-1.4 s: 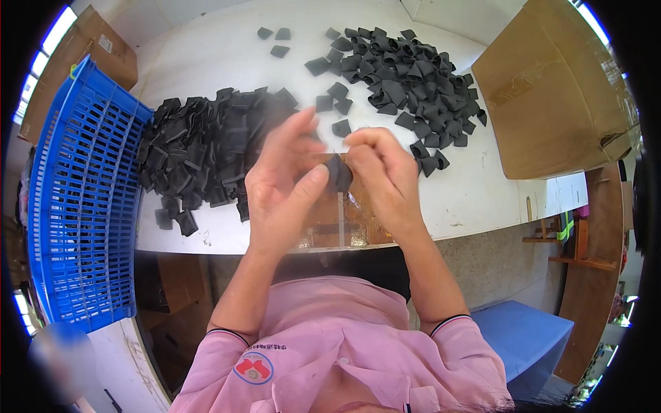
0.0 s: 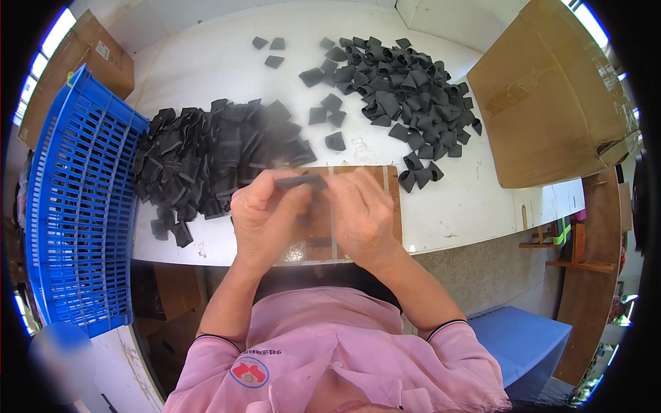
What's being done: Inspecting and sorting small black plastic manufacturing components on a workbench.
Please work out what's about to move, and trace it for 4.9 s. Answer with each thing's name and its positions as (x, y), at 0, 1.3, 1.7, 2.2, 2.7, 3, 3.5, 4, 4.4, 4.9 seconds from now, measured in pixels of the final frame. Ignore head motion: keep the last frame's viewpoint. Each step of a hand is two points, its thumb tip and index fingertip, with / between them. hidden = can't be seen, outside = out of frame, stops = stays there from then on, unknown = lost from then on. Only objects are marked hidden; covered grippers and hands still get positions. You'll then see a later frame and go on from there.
small black fabric piece: (311, 76) (317, 78) (323, 115) (342, 245) (340, 264) (334, 253) (328, 245) (309, 215) (308, 187) (331, 193)
left hand: (309, 188)/(306, 181) (312, 80)/(302, 79) (281, 178)/(269, 144) (311, 246)/(305, 226) (329, 246)/(333, 252) (334, 250)/(333, 251) (322, 244)/(321, 229) (283, 193)/(301, 169) (285, 167)/(295, 150) (316, 186)/(317, 150)
right hand: (329, 191)/(330, 180) (374, 201)/(368, 202) (341, 244)/(343, 236) (341, 244)/(341, 237) (350, 261)/(354, 252) (336, 264)/(347, 239) (341, 233)/(340, 229) (324, 163)/(325, 193) (316, 144)/(319, 178) (326, 196)/(343, 162)

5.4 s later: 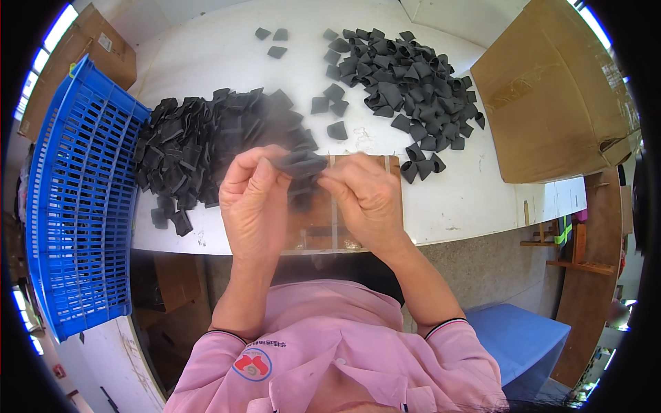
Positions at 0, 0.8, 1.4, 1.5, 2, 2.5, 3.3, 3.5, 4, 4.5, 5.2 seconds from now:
small black fabric piece: (299, 164) (325, 169) (314, 168) (329, 173) hidden hidden hidden hidden hidden hidden hidden
small black fabric piece: hidden hidden hidden hidden hidden (312, 204) (317, 189) (317, 175) (308, 171) (298, 176) hidden
left hand: (263, 167)/(272, 157) (309, 165)/(309, 154) (306, 164)/(309, 149) (317, 170)/(321, 158) (299, 194)/(299, 179) (308, 210)/(306, 208) (288, 176)/(299, 163) (290, 159)/(304, 144) (292, 165)/(300, 149) (263, 174)/(275, 165) (295, 185)/(286, 181)
right hand: (328, 182)/(330, 175) (332, 189)/(330, 152) (326, 182)/(332, 171) (327, 181)/(334, 172) (359, 163)/(351, 171) (313, 216)/(320, 203) (330, 155)/(331, 187) (324, 147)/(323, 173) (303, 191)/(322, 161) (312, 184)/(322, 173) (352, 188)/(341, 196)

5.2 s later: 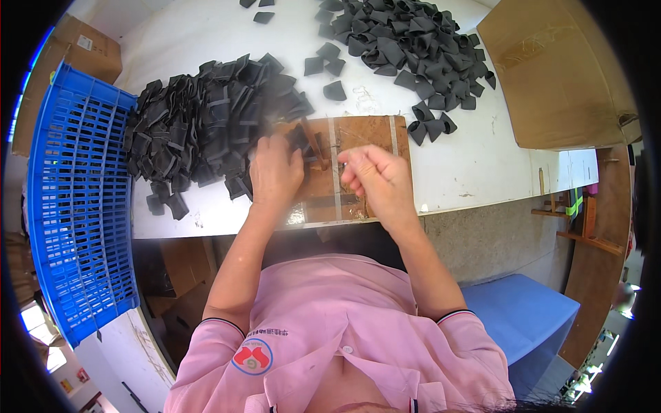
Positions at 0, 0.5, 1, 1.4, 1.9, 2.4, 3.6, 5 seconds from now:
small black fabric piece: hidden hidden (292, 159) (311, 173) (311, 164) (316, 139) (289, 135) hidden
left hand: (293, 153)/(284, 148) (295, 150)/(288, 149) (275, 154)/(277, 154) (292, 168)/(290, 159) (278, 157)/(287, 134) (301, 123)/(292, 87) (246, 136)/(254, 138) (299, 171)/(299, 175)
right hand: (354, 152)/(342, 162) (326, 183)/(324, 190) (308, 182)/(314, 177) (323, 173)/(325, 163) (329, 138)/(327, 162) (331, 126)/(336, 114) (311, 144)/(319, 126) (313, 182)/(322, 175)

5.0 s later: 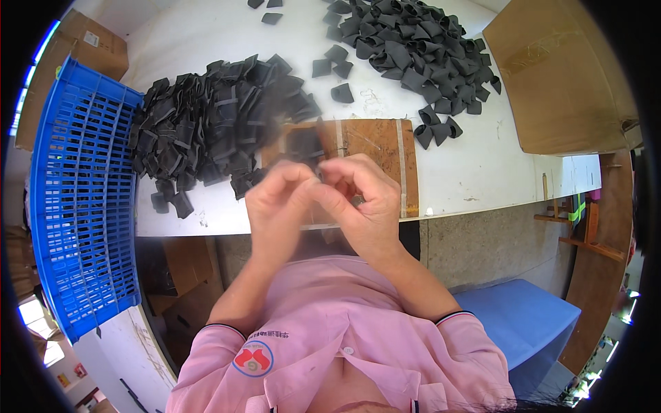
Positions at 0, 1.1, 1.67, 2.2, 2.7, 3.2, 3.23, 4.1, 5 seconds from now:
small black fabric piece: (319, 174) (320, 138) (301, 130) (408, 21) hidden hidden hidden hidden hidden
small black fabric piece: hidden hidden hidden hidden hidden (313, 171) (310, 171) (320, 145) (315, 132)
left hand: (306, 172)/(305, 176) (291, 132)/(297, 108) (253, 128)/(268, 119) (304, 135)/(302, 119) (302, 148)/(298, 143) (311, 181)/(310, 177) (304, 176)/(302, 171) (289, 132)/(302, 110) (294, 128)/(296, 113)
right hand: (320, 183)/(328, 177) (329, 115)/(329, 135) (316, 145)/(328, 131) (404, 69)/(391, 80) (346, 171)/(341, 175) (322, 181)/(325, 167) (323, 179)/(325, 167) (323, 113)/(323, 141) (316, 153)/(329, 131)

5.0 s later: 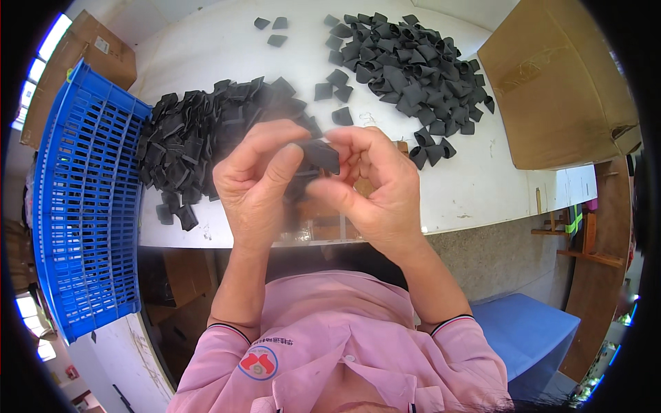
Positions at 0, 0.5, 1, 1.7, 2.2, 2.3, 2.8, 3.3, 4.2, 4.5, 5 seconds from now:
small black fabric piece: (318, 155) (302, 153) (310, 155) hidden hidden hidden hidden hidden hidden hidden hidden
small black fabric piece: hidden hidden hidden hidden (312, 181) (319, 179) (321, 185) (331, 164) (309, 149) (306, 150) (323, 157)
left hand: (300, 151)/(301, 137) (278, 156)/(285, 142) (303, 159)/(306, 138) (303, 165)/(302, 164) (306, 188)/(304, 184) (307, 181)/(303, 175) (288, 173)/(294, 153) (312, 146)/(306, 111) (276, 143)/(287, 129) (273, 148)/(286, 136) (312, 157)/(313, 135)
right hand: (319, 174)/(330, 155) (318, 161)/(329, 154) (320, 168)/(332, 161) (345, 188)/(341, 192) (327, 195)/(329, 186) (336, 189)/(335, 181) (333, 169)/(333, 185) (340, 142)/(345, 131) (313, 174)/(325, 152) (328, 162)/(334, 153) (332, 169)/(341, 163)

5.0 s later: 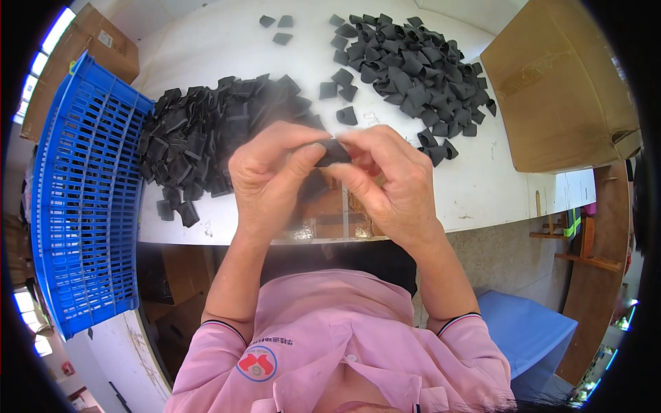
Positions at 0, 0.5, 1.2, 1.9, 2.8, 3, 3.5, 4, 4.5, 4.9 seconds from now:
small black fabric piece: (332, 153) (392, 47) hidden hidden hidden hidden hidden hidden hidden hidden
small black fabric piece: hidden hidden (328, 184) (338, 186) (314, 141) (315, 145) (318, 148) (330, 142) hidden hidden
small black fabric piece: hidden hidden hidden hidden hidden hidden hidden hidden (291, 220) (318, 220)
left hand: (321, 152)/(322, 130) (319, 182)/(316, 175) (322, 193)/(321, 188) (313, 174)/(309, 161) (282, 141)/(290, 127) (283, 145)/(290, 130) (300, 147)/(304, 137) (316, 148)/(321, 135) (282, 219)/(274, 214) (300, 229)/(298, 220)
right hand: (340, 165)/(349, 159) (394, 85)/(389, 87) (336, 194)/(340, 186) (358, 161)/(351, 179) (320, 168)/(339, 140) (331, 164)/(342, 149) (327, 163)/(337, 149) (328, 154)/(342, 147) (337, 203)/(334, 211) (322, 201)/(309, 213)

